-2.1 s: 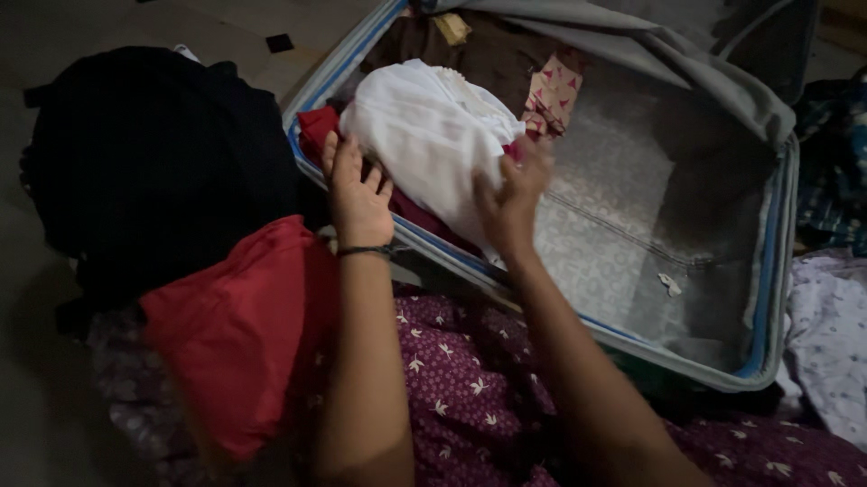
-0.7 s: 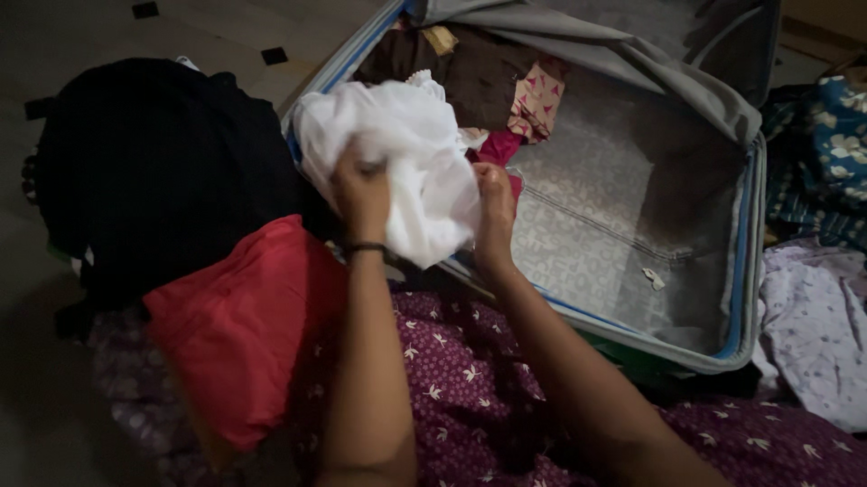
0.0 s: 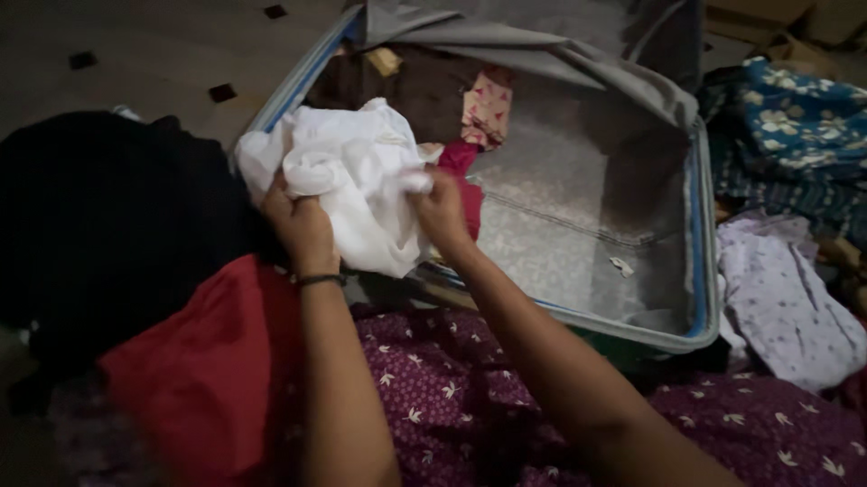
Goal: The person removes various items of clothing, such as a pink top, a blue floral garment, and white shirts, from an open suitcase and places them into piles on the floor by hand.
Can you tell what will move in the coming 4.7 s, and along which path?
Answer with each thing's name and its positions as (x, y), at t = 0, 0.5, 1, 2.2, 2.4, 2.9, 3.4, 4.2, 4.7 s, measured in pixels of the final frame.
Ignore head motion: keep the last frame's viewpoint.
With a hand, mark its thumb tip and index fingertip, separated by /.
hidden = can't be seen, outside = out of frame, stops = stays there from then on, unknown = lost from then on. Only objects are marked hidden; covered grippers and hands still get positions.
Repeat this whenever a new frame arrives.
white garment with lace trim: (349, 183) (343, 182) (366, 182) (386, 182) (395, 171) (403, 147) (221, 320) (233, 296) (201, 329)
left hand: (305, 174)/(301, 151) (264, 187)/(253, 172) (324, 171)/(310, 136) (389, 205)/(378, 186) (353, 178)/(312, 143) (250, 160)/(184, 150) (145, 224)/(96, 234) (177, 241)/(131, 239) (270, 183)/(225, 168)
right hand: (405, 188)/(401, 174) (393, 241)/(392, 205) (407, 227)/(412, 193) (399, 137)/(411, 80) (397, 240)/(371, 142) (410, 157)/(408, 140) (255, 363)/(224, 335) (297, 347)/(281, 329) (379, 240)/(374, 187)

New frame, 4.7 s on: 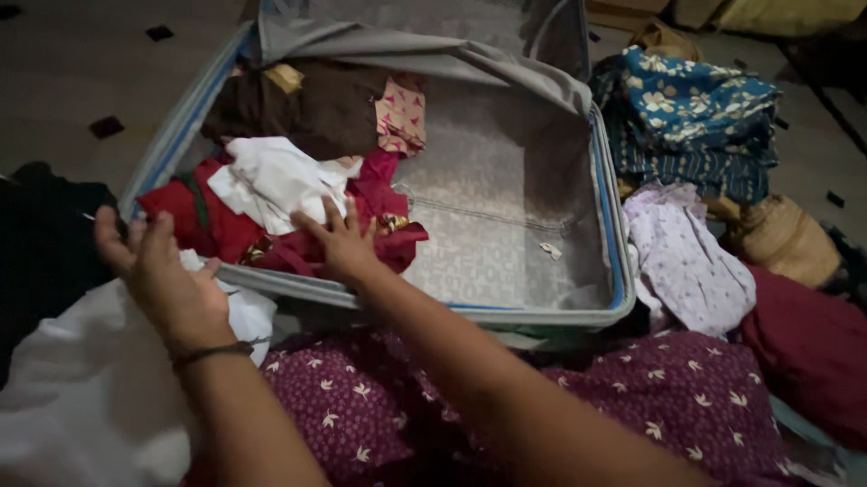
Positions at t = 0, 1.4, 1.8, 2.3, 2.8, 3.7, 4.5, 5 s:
white garment with lace trim: (115, 386) (115, 386) (115, 386) (115, 386) (115, 386) (115, 386) (115, 386) (205, 303)
plain white garment: (278, 183) (275, 175) (272, 92) (100, 111) (84, 228) (134, 239) outside (34, 405)
left hand: (163, 224)/(104, 213) (128, 234)/(90, 218) (98, 225)/(68, 201) (244, 198)/(231, 178) (33, 244)/(75, 183) (26, 243)/(77, 178) outside (122, 332)/(73, 316)
right hand: (306, 264)/(292, 209) (332, 183)/(330, 176) (340, 71)/(333, 55) (216, 62)/(178, 61) (261, 268)/(237, 164) (342, 210)/(347, 188) (87, 281)/(68, 241) (207, 424)/(125, 361)

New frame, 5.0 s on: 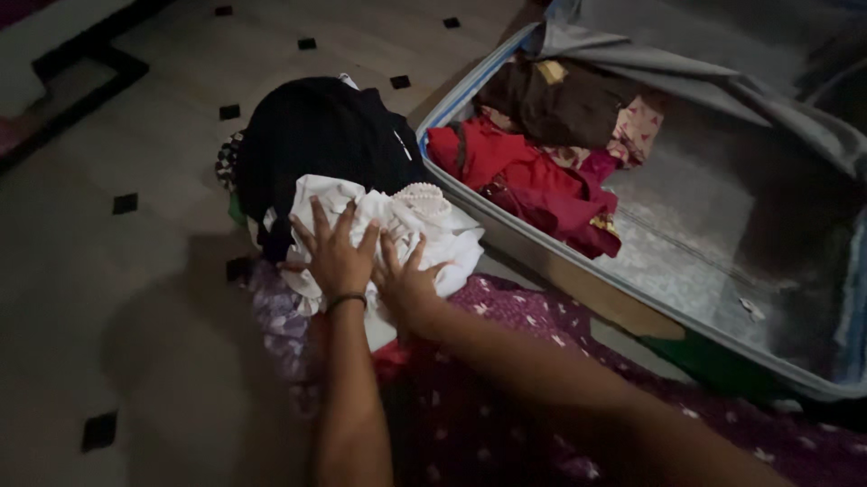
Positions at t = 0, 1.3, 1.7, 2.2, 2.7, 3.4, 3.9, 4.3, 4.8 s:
white garment with lace trim: (433, 230) (397, 186) (385, 167) (380, 125) (383, 122) (424, 131) stops
plain white garment: (349, 243) (334, 205) (323, 175) (319, 131) (322, 132) (337, 147) stops
gray suitcase with blue trim: (657, 196) (657, 196) (657, 196) (657, 196) (657, 196) (657, 196) (643, 207) (626, 207) (629, 212)
stack of coral and purple floral clothes: (366, 345) (348, 297) (332, 269) (332, 215) (332, 207) stops
black garment: (325, 135) (312, 127) (299, 104) (260, 89) (295, 51) (311, 46) stops
left hand: (376, 230)/(353, 208) (347, 280)/(354, 235) (342, 258)/(339, 214) (353, 220)/(329, 170) (345, 253)/(331, 204) (525, 292)/(581, 236) (531, 292)/(575, 257) (523, 293)/(544, 255) (527, 308)/(552, 262)
right hand: (391, 324)/(366, 252) (385, 314)/(366, 241) (366, 273)/(351, 228) (366, 253)/(359, 214) (395, 259)/(384, 213) (631, 298)/(676, 247) (624, 318)/(651, 263) (618, 331)/(624, 285) (569, 344)/(575, 314)

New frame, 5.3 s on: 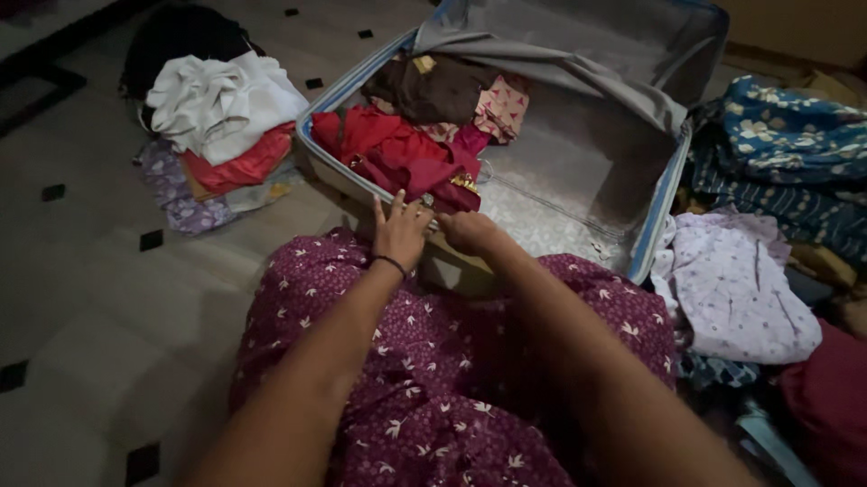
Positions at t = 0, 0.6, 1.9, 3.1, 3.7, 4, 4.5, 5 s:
maroon blouse with gold trim: (427, 173) (427, 173) (485, 130) (463, 159) (475, 148) (447, 156) (433, 179) (515, 131)
gray suitcase with blue trim: (504, 162) (505, 162) (494, 145) stops
left hand: (427, 230)/(429, 215) (443, 232)/(437, 224) (428, 171)/(420, 133) (433, 162)/(422, 129) (436, 153)/(422, 131) (428, 162)/(429, 152) (439, 164)/(408, 117) (410, 140)/(406, 125)
right hand: (448, 229)/(444, 223) (462, 247)/(460, 247) (561, 96)/(556, 107) (481, 152)/(478, 149) (498, 143)/(493, 139) (471, 142)/(464, 133) (433, 195)/(434, 140) (530, 134)/(535, 115)

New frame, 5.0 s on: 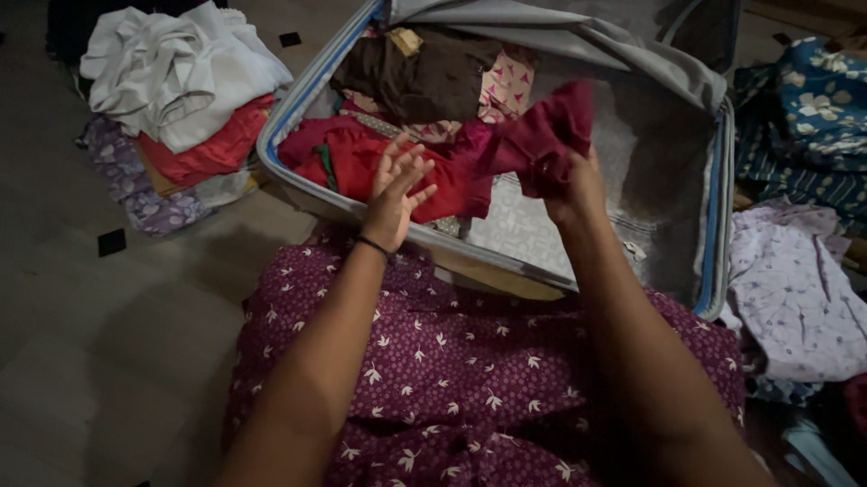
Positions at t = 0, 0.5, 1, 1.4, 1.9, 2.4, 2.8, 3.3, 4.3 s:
maroon blouse with gold trim: (542, 139) (532, 150) (473, 170) (448, 178) (445, 179) (355, 147) (321, 147) (340, 138) (395, 147)
left hand: (413, 163)/(404, 137) (420, 163)/(416, 142) (453, 195)/(419, 131) (462, 197)/(422, 131) (451, 191)/(433, 148) (357, 147)/(320, 148) (315, 145)/(289, 142) (334, 139)/(300, 147) (392, 150)/(356, 134)
right hand: (561, 144)/(567, 119) (545, 155)/(550, 131) (481, 185)/(492, 147) (463, 198)/(479, 160) (458, 201)/(465, 161) (486, 180)/(489, 171) (483, 214)/(483, 200) (463, 248)/(445, 195) (426, 200)/(426, 127)

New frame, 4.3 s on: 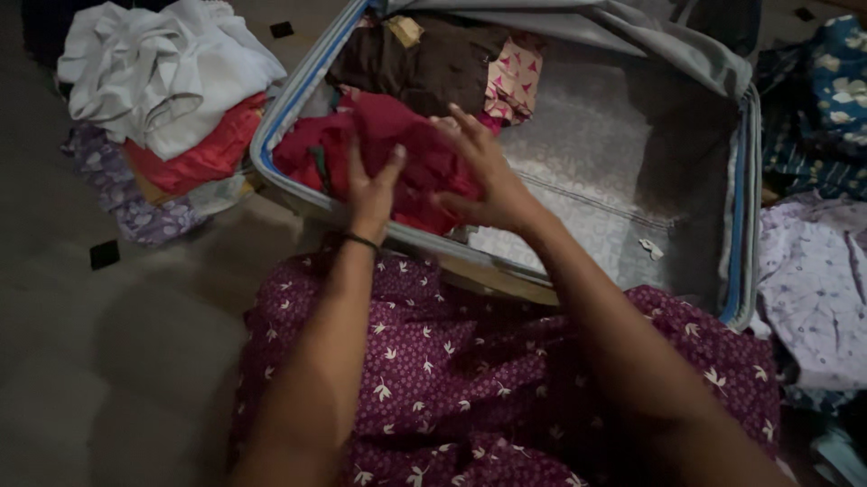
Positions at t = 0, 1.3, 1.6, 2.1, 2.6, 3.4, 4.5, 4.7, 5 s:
maroon blouse with gold trim: (404, 152) outside outside (866, 231) stops
red and green blouse: (406, 203) (406, 203) (406, 203) (406, 203) (406, 203) (420, 177) (501, 184) (522, 175) (603, 142)
left hand: (399, 150)/(359, 133) (459, 220)/(446, 165) (460, 223)/(448, 165) (462, 222)/(451, 169) (449, 212)/(424, 155) (448, 200)/(429, 172) (396, 154)/(422, 147) (409, 159)/(424, 157) (491, 182)/(462, 128)
right hand: (438, 206)/(437, 128) (825, 189)/outside (771, 203)/(854, 176) (502, 195)/(499, 137) (506, 258)/(499, 210) (508, 262)/(498, 210) (567, 180)/(555, 169) (606, 150)/(593, 144) (650, 82)/(635, 77)

